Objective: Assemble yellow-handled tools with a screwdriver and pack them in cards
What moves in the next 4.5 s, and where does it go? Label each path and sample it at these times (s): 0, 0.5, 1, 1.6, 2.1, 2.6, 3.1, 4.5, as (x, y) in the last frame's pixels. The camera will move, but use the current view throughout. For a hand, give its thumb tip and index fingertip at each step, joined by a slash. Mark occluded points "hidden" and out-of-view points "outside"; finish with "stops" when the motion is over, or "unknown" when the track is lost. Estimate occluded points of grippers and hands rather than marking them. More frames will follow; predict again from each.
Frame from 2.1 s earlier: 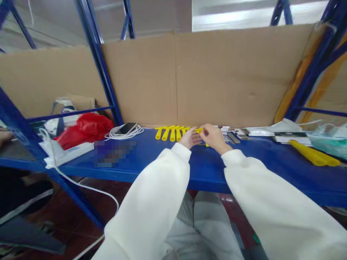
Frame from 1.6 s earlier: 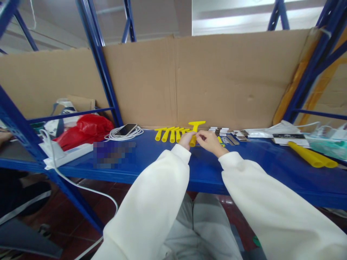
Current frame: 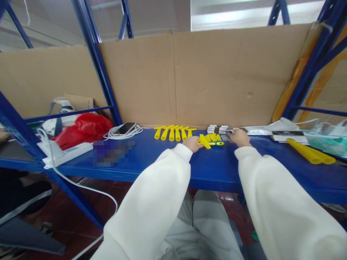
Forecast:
flat metal scraper blade: hidden (231, 137) (231, 137) (231, 135) (229, 129) (207, 126) (200, 131) (210, 136)
left hand: (202, 146)/(200, 143) (203, 146)/(200, 143) (203, 146)/(200, 143) (203, 146)/(201, 142) (203, 145)/(200, 141) (201, 143)/(199, 139) (198, 137)/(196, 135) (205, 141)/(204, 137)
right hand: (227, 134)/(229, 134) (228, 136)/(234, 136) (230, 138)/(235, 136) (236, 136)/(238, 134) (233, 124)/(230, 126) (215, 124)/(215, 128) (205, 135)/(208, 139) (205, 133)/(207, 135)

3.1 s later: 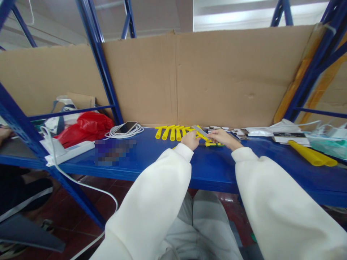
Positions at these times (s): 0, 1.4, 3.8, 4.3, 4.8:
flat metal scraper blade: (201, 131) (211, 136) (206, 136) stops
left hand: (199, 137)/(197, 135) (206, 141)/(204, 138) (201, 140)/(198, 137) stops

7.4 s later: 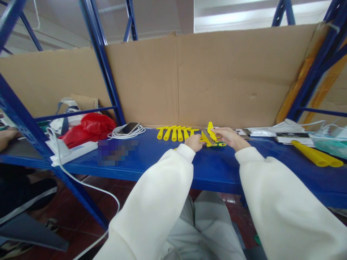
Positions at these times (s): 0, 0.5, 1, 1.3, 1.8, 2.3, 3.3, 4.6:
yellow plastic clamp plate: (212, 132) (209, 135) (209, 137) (209, 137) (212, 140) (213, 141) (212, 143) (214, 145)
left hand: (204, 141)/(201, 139) (205, 142)/(204, 139) (206, 141)/(204, 138) (206, 140)/(204, 138) (207, 142)/(210, 136) (207, 144)/(211, 139) stops
right hand: (208, 130)/(211, 131) (205, 135)/(210, 136) (204, 135)/(211, 137) (204, 136)/(212, 133) (229, 132)/(228, 130) (230, 142)/(229, 142) (228, 142)/(227, 141) (211, 138)/(211, 139)

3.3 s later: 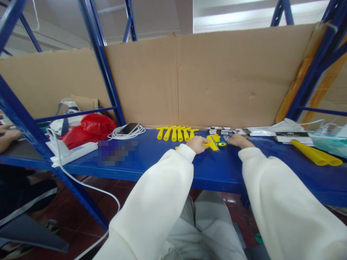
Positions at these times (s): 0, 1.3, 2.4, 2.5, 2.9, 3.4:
yellow T-shaped scraper handle: (205, 144) (207, 144) (204, 138) stops
yellow plastic clamp plate: (213, 143) (214, 145) (208, 135) stops
left hand: (208, 147)/(210, 141) (208, 147)/(211, 142) (204, 138)/(206, 134) (204, 139)/(206, 134) (203, 140)/(204, 130) (202, 139)/(204, 130)
right hand: (228, 142)/(227, 141) (211, 138)/(211, 139) (205, 136)/(210, 136) (204, 135)/(210, 137) (203, 136)/(209, 137) (202, 135)/(209, 136)

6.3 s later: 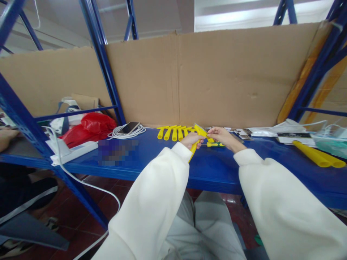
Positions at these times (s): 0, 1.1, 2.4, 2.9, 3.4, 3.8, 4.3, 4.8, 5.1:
green and yellow screwdriver: (216, 144) (216, 144) (216, 144) (219, 127) (221, 122) (222, 122) stops
right hand: (206, 136)/(208, 134) (206, 135)/(207, 130) (222, 147)/(219, 143) (216, 122)/(220, 122) (224, 116)/(225, 117) stops

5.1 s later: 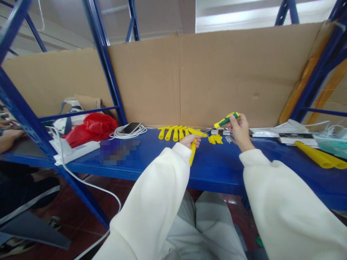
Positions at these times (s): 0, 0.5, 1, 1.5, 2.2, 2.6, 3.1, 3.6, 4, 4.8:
right hand: (230, 114)/(228, 115) (229, 114)/(228, 115) (229, 114)/(231, 117) (228, 115)/(230, 117) (224, 116)/(229, 119) (223, 116)/(230, 120) (223, 113)/(220, 124) (222, 115)/(225, 123) (223, 116)/(226, 121) (223, 116)/(230, 123)

